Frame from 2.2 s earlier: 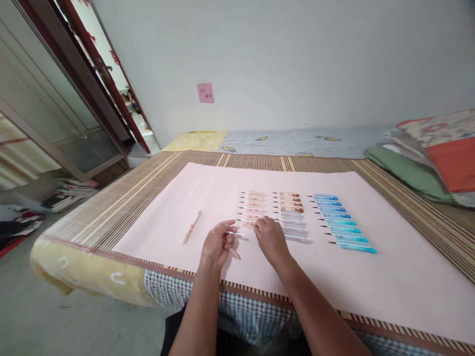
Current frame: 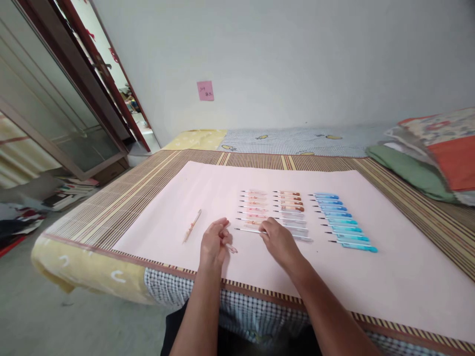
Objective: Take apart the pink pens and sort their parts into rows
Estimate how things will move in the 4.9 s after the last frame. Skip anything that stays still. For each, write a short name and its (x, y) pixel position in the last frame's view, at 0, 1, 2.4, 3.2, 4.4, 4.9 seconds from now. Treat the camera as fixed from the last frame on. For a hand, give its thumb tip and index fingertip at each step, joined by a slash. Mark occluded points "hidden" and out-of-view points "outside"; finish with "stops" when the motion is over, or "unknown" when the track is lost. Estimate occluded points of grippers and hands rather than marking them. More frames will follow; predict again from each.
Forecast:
translucent pink pen cap: (232, 248) (232, 251) (246, 235) (253, 232) stops
left hand: (226, 223)/(225, 220) (229, 221)/(228, 222) (220, 212)/(231, 215) (221, 219)/(228, 219) stops
right hand: (264, 233)/(261, 234) (262, 229)/(259, 233) (252, 238)/(253, 241) (264, 233)/(262, 238) (265, 232)/(263, 234) (265, 229)/(263, 232)

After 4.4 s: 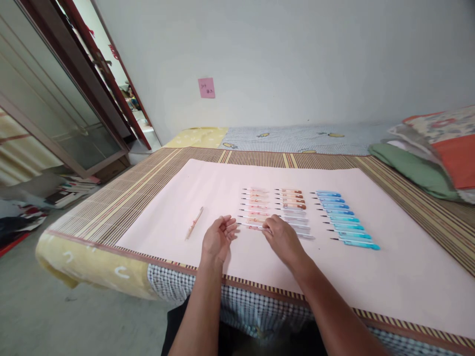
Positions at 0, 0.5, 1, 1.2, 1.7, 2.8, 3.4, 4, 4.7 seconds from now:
right hand: (266, 229)/(264, 231) (266, 227)/(265, 229) (266, 227)/(265, 229) (266, 229)/(265, 229) (279, 215)/(278, 218) (264, 226)/(263, 230) (260, 226)/(259, 229) stops

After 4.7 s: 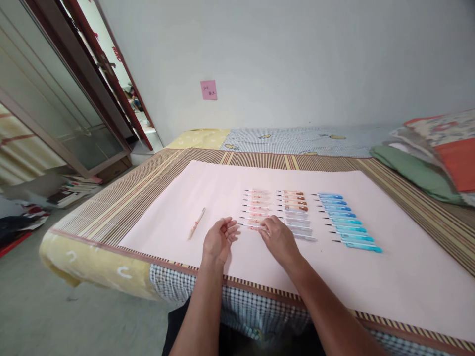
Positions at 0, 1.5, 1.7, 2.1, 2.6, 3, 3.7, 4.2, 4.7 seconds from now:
pink pen with patterned barrel: (197, 223) (199, 223) (204, 221) (230, 225) (249, 221) (264, 221) (268, 221) stops
translucent pink pen cap: hidden hidden hidden (215, 216) (235, 220) (249, 223) stops
left hand: (225, 219)/(231, 219) (195, 232)/(195, 234) (203, 232)/(200, 234) (238, 224)/(235, 228) (236, 219)/(233, 218) (258, 225)/(253, 220) (256, 221)/(252, 229) (248, 219)/(253, 238) (249, 217)/(251, 235)
right hand: (261, 228)/(260, 228) (232, 250)/(231, 255) (233, 249)/(231, 254) (234, 241)/(232, 225) (259, 219)/(258, 221) (263, 216)/(263, 231) (263, 216)/(265, 232) (261, 219)/(258, 224) (263, 216)/(263, 231)

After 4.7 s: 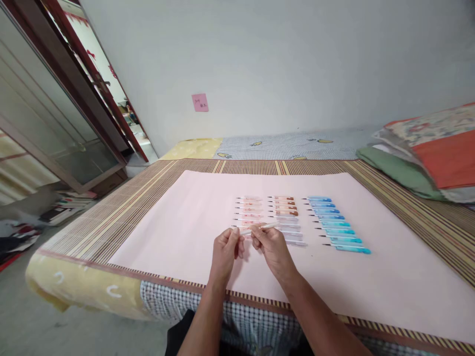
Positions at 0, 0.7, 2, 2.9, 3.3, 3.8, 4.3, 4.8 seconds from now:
pink pen with patterned barrel: (260, 227) (258, 228) (250, 231) (251, 229) (255, 226) (252, 221) (237, 214) (226, 218)
left hand: (239, 227)/(242, 244) (248, 232)/(244, 229) (230, 224)/(233, 243) (224, 223)/(226, 240) (224, 224)/(226, 238) (225, 224)/(227, 238) (219, 220)/(225, 229) (213, 218)/(221, 230)
right hand: (251, 225)/(253, 240) (251, 225)/(254, 239) (249, 231)/(251, 231) (258, 227)/(259, 225) (263, 223)/(264, 221) (270, 219)/(269, 216) (240, 239)/(240, 236) (224, 252)/(231, 255)

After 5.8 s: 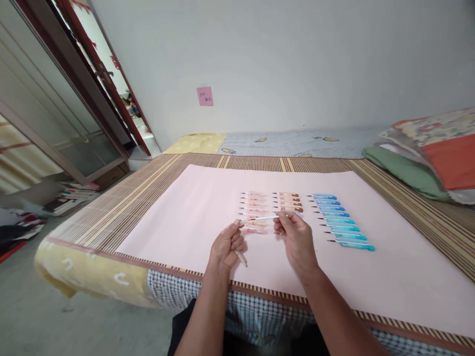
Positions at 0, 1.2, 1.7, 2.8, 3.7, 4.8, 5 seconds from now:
pink pen with patterned barrel: (267, 218) (256, 231) (254, 236) stops
translucent pink pen cap: (242, 258) (228, 256) (224, 255) stops
thin white pen refill: (248, 221) (236, 236) (230, 234) stops
left hand: (240, 219)/(240, 228) (229, 218)/(231, 223) (221, 219)/(223, 222) stops
right hand: (279, 211)/(277, 216) (263, 230)/(262, 228) (266, 238)/(261, 238) stops

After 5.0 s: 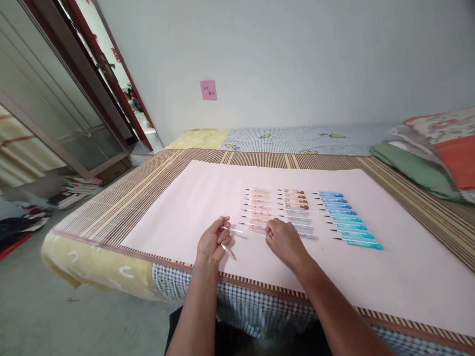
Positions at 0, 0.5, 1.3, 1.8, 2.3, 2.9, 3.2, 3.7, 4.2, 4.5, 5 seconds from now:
translucent pink pen cap: (229, 252) (229, 252) (241, 257) (231, 252) (232, 253) (232, 253) (232, 253) (233, 253) (241, 249) (254, 238) (257, 238)
thin white pen refill: (235, 230) (235, 231) (246, 236) (253, 234) stops
left hand: (226, 215)/(228, 219) (227, 215)/(228, 219) (242, 221)/(245, 225) (225, 220)/(226, 221) (227, 221)/(228, 222) (228, 221)/(229, 222) (229, 221)/(230, 222) (228, 221)/(230, 222) (219, 213)/(233, 219) (213, 216)/(220, 217) (225, 222)/(227, 221)
right hand: (271, 232)/(268, 235) (272, 231)/(269, 234) (252, 240)/(254, 244) (268, 236)/(266, 241) (267, 236)/(267, 239) (267, 234)/(266, 238) (267, 233)/(266, 238) (266, 234)/(265, 237) (240, 251)/(241, 254) (263, 243)/(264, 248) (267, 241)/(270, 243)

